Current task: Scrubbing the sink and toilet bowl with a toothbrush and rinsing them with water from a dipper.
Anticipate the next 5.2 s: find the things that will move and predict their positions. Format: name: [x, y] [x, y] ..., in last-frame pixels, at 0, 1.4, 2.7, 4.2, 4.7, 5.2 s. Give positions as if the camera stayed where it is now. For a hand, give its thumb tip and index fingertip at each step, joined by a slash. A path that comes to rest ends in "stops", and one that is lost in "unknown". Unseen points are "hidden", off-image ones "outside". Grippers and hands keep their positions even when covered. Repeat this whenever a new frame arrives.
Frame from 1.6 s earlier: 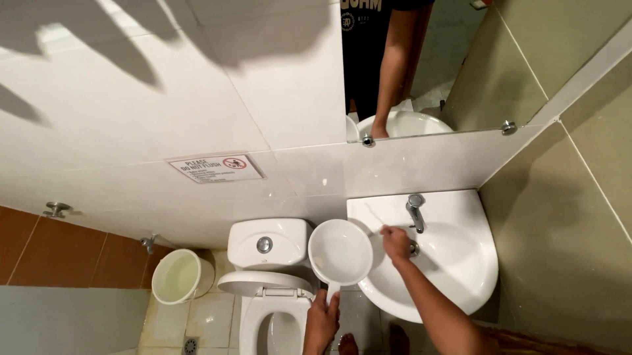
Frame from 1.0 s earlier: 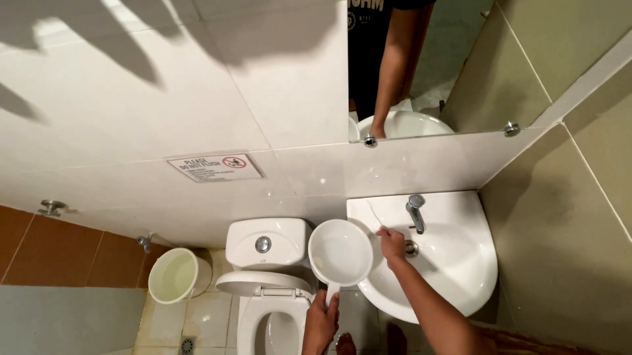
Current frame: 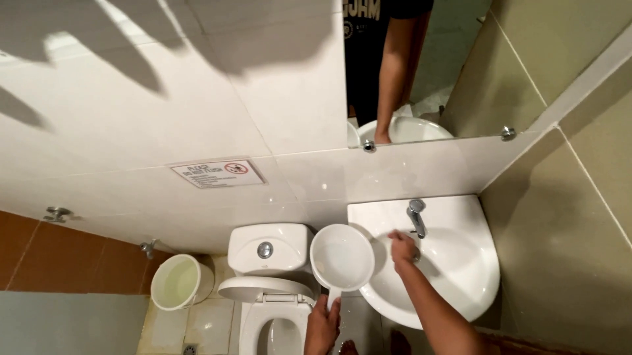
white toothbrush: [391, 225] [362, 222] [405, 238] [435, 222] [464, 218] [461, 218]
right hand: [395, 238]/[387, 234] [369, 228]/[367, 237] [415, 250]/[411, 249] [437, 226]/[440, 226] [484, 226]/[477, 230] [468, 222]/[470, 228]

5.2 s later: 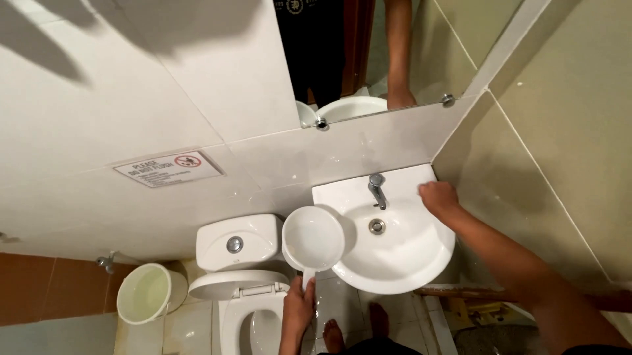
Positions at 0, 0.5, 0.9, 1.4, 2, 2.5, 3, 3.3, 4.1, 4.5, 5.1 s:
white toothbrush: [418, 188] [436, 209] [432, 234] [421, 254] [409, 266] [417, 265] [435, 245] [412, 265] [351, 267] [381, 275] [370, 281]
right hand: [424, 192]/[426, 197] [454, 217]/[449, 222] [444, 243]/[444, 249] [429, 263]/[433, 269] [416, 280]/[419, 280] [434, 275]/[434, 278] [456, 255]/[453, 259] [423, 275]/[427, 282] [360, 288]/[360, 284] [393, 287]/[394, 289] [380, 292]/[379, 294]

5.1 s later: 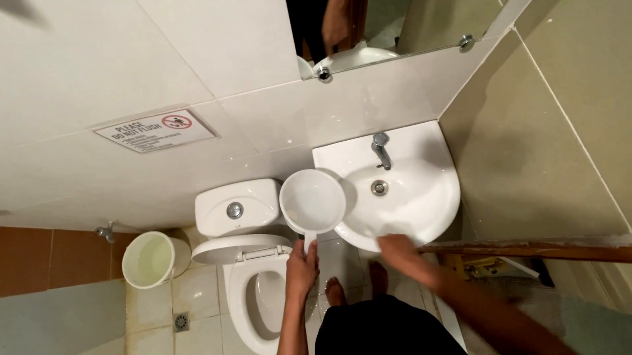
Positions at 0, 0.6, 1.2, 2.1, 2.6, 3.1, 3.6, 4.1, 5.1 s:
white plastic dipper: [312, 204] [315, 204] [315, 203] [315, 201] [317, 198] [317, 202] [314, 199] [314, 198] [314, 189]
white toothbrush: [376, 239] [354, 220] [354, 217] [392, 187] [389, 185] [380, 192] [388, 181] [394, 192] [368, 185]
left hand: [314, 240]/[311, 255] [315, 240]/[310, 257] [314, 240]/[309, 257] [316, 240]/[314, 255] [318, 236]/[314, 253] [318, 238]/[319, 236] [316, 236]/[313, 253] [316, 235]/[314, 251] [315, 226]/[306, 231]
right hand: [386, 249]/[385, 251] [363, 237]/[364, 236] [368, 230]/[366, 231] [405, 186]/[402, 186] [409, 185]/[397, 178] [387, 192]/[385, 193] [396, 182]/[398, 185] [406, 192]/[407, 197] [374, 195]/[371, 192]

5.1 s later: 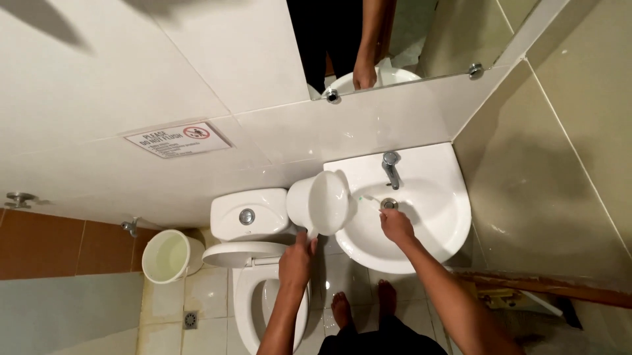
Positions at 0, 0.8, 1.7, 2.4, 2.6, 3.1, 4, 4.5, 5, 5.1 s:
white plastic dipper: [319, 204] [309, 199] [315, 215] [322, 217] [318, 218] [323, 223] [311, 225] [315, 231] [339, 226] [345, 225]
white toothbrush: [376, 204] [360, 242] [380, 247] [385, 253] [397, 255] [415, 259] [360, 248] [383, 274] [434, 281] [407, 284]
left hand: [316, 240]/[307, 244] [307, 236]/[300, 236] [313, 255]/[306, 263] [320, 260]/[312, 266] [315, 262]/[308, 270] [316, 269]/[306, 275] [307, 270]/[298, 278] [312, 276]/[307, 282] [330, 272]/[321, 277] [335, 272]/[325, 277]
right hand: [381, 214]/[378, 211] [378, 261]/[365, 245] [388, 251]/[392, 257] [401, 272]/[382, 247] [410, 274]/[404, 273] [424, 272]/[426, 279] [371, 266]/[369, 261] [392, 282]/[388, 285] [439, 293]/[437, 290] [413, 297]/[405, 295]

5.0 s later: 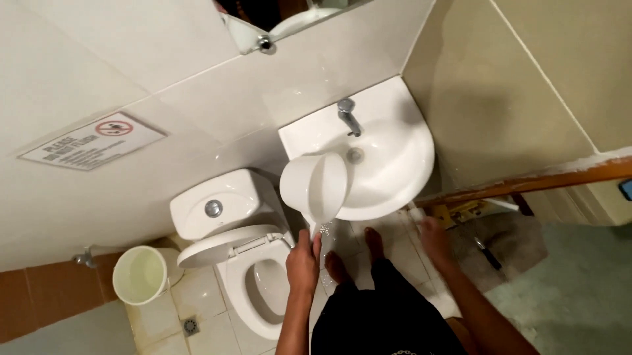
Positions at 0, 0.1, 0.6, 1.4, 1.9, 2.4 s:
white plastic dipper: [314, 188] [320, 186] [336, 180] [334, 176] [330, 177] [266, 225]
white toothbrush: [416, 213] [392, 224] [408, 208] [384, 173] [380, 174] [358, 191]
left hand: [318, 236]/[310, 244] [323, 234]/[314, 243] [339, 228]/[329, 235] [343, 225]/[339, 225] [343, 229]/[340, 229] [299, 263]/[307, 266]
right hand: [423, 222]/[420, 221] [401, 234]/[392, 234] [412, 211]/[412, 213] [395, 182]/[395, 177] [390, 182]/[389, 179] [370, 201]/[363, 201]

